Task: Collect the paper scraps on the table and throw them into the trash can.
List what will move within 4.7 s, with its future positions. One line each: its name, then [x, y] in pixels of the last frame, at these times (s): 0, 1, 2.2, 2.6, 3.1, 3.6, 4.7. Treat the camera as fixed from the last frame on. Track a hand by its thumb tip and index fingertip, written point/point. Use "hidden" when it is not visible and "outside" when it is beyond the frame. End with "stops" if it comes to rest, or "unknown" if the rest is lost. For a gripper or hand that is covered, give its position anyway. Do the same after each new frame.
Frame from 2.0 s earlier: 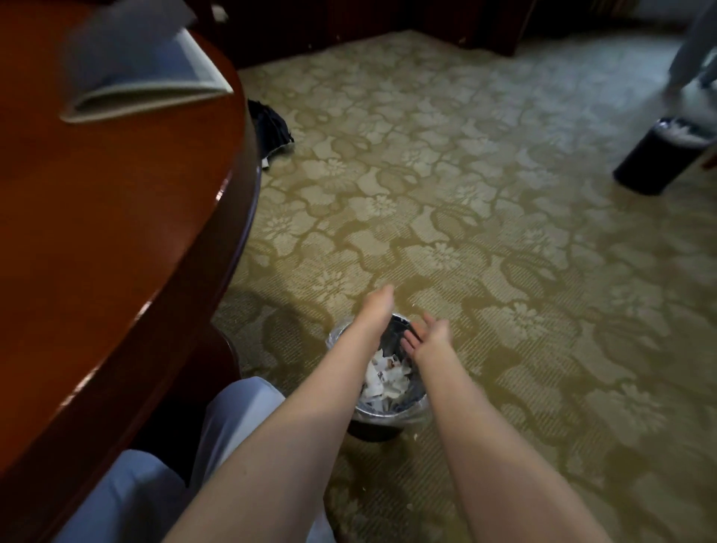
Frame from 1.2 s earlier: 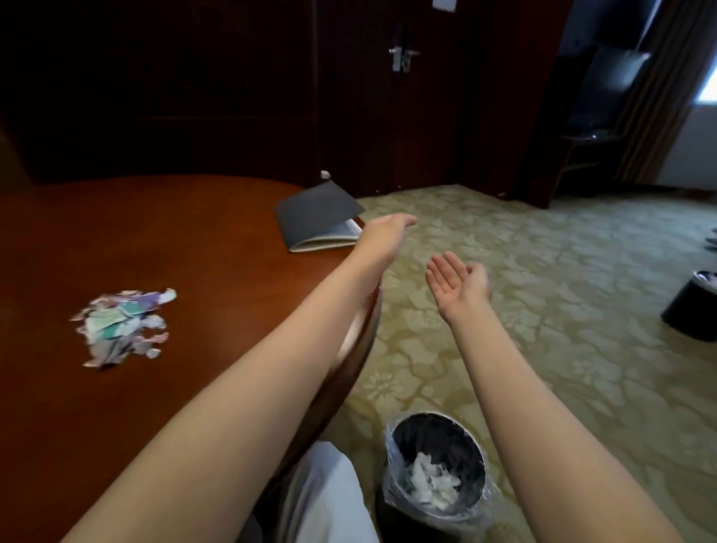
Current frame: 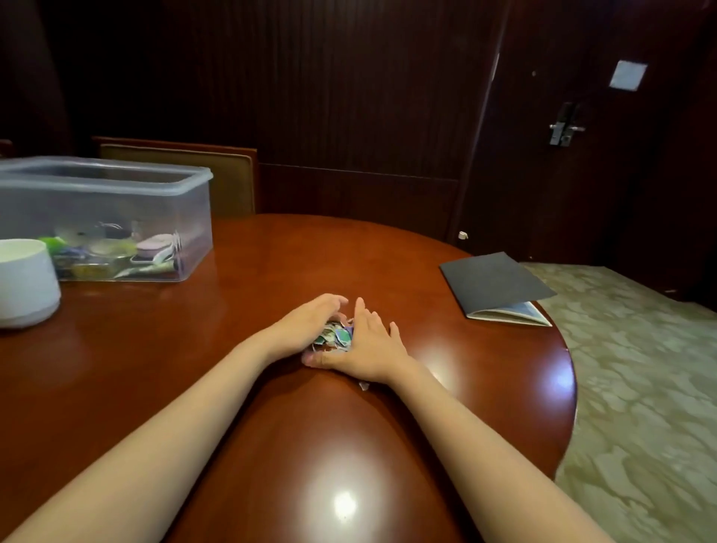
pile of colorful paper scraps: [335, 336] [313, 325] [361, 340] [362, 339] hidden hidden [350, 322]
left hand: [339, 298]/[350, 299] [277, 293]/[286, 291] [383, 383]/[366, 304] [379, 356]/[365, 302] [363, 330]/[379, 334] [355, 313]/[377, 318] [349, 305]/[355, 297]
right hand: [302, 357]/[352, 295] [285, 328]/[301, 316] [379, 303]/[381, 299] [364, 306]/[368, 314] [384, 303]/[368, 318] [376, 302]/[355, 296] [357, 277]/[334, 273]

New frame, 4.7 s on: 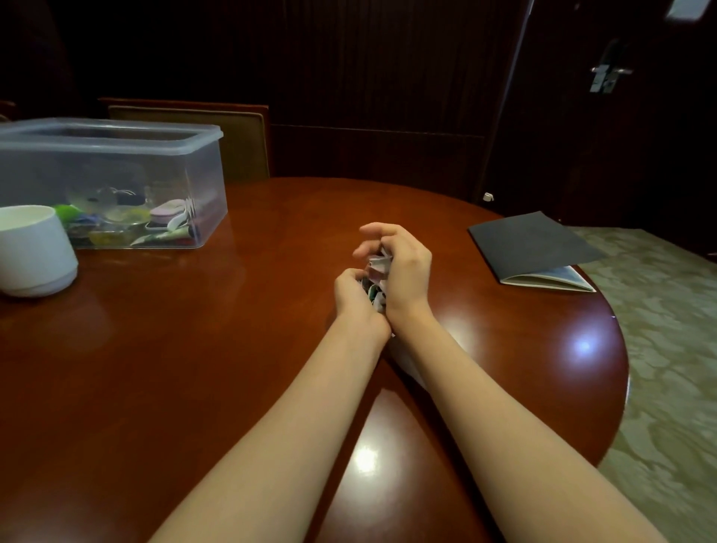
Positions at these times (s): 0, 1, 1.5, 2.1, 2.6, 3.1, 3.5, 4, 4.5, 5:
pile of colorful paper scraps: [375, 289] [370, 283] [335, 285] [334, 297] [349, 296] [343, 292] [328, 299] [385, 362] [368, 469] outside
left hand: [374, 271]/[381, 263] [348, 269]/[375, 250] [319, 259]/[329, 263] [327, 272]/[330, 276] [343, 280]/[349, 271] [337, 279]/[347, 261] [332, 269]/[321, 281] [404, 324]/[385, 329] [386, 430]/[397, 414] outside
right hand: [384, 240]/[358, 236] [413, 232]/[397, 213] [362, 289]/[363, 279] [374, 312]/[367, 311] [347, 260]/[343, 256] [393, 258]/[376, 249] [346, 331]/[349, 299] [393, 360]/[384, 363] [419, 423]/[393, 397] [432, 433]/[395, 402]

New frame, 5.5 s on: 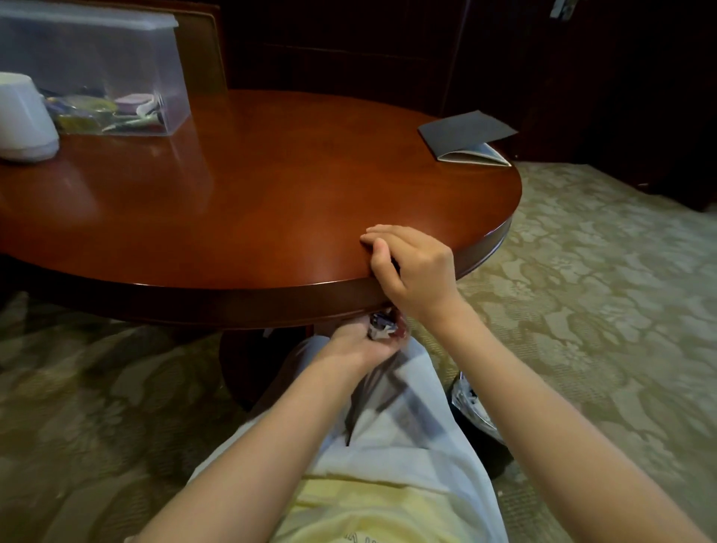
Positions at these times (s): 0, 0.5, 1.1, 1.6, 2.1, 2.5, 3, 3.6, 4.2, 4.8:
pile of colorful paper scraps: [383, 326] [394, 328] [407, 331] [415, 325] [455, 322] [497, 309] [544, 311] [548, 332] [533, 368] [516, 377]
left hand: [387, 299]/[392, 299] [400, 292]/[415, 285] [406, 307]/[419, 307] [422, 300]/[427, 304] [457, 302]/[461, 299] [494, 294]/[506, 290] [543, 297]/[553, 295] [552, 323]/[562, 321] [525, 356]/[546, 358] [510, 370]/[528, 375]
right hand: [378, 230]/[365, 236] [402, 219]/[389, 259] [411, 197]/[402, 254] [500, 203]/[469, 239] [536, 245]/[504, 276] [555, 250]/[538, 280] [604, 270]/[586, 285] [587, 313]/[579, 314] [559, 358]/[547, 354] [524, 377]/[516, 367]

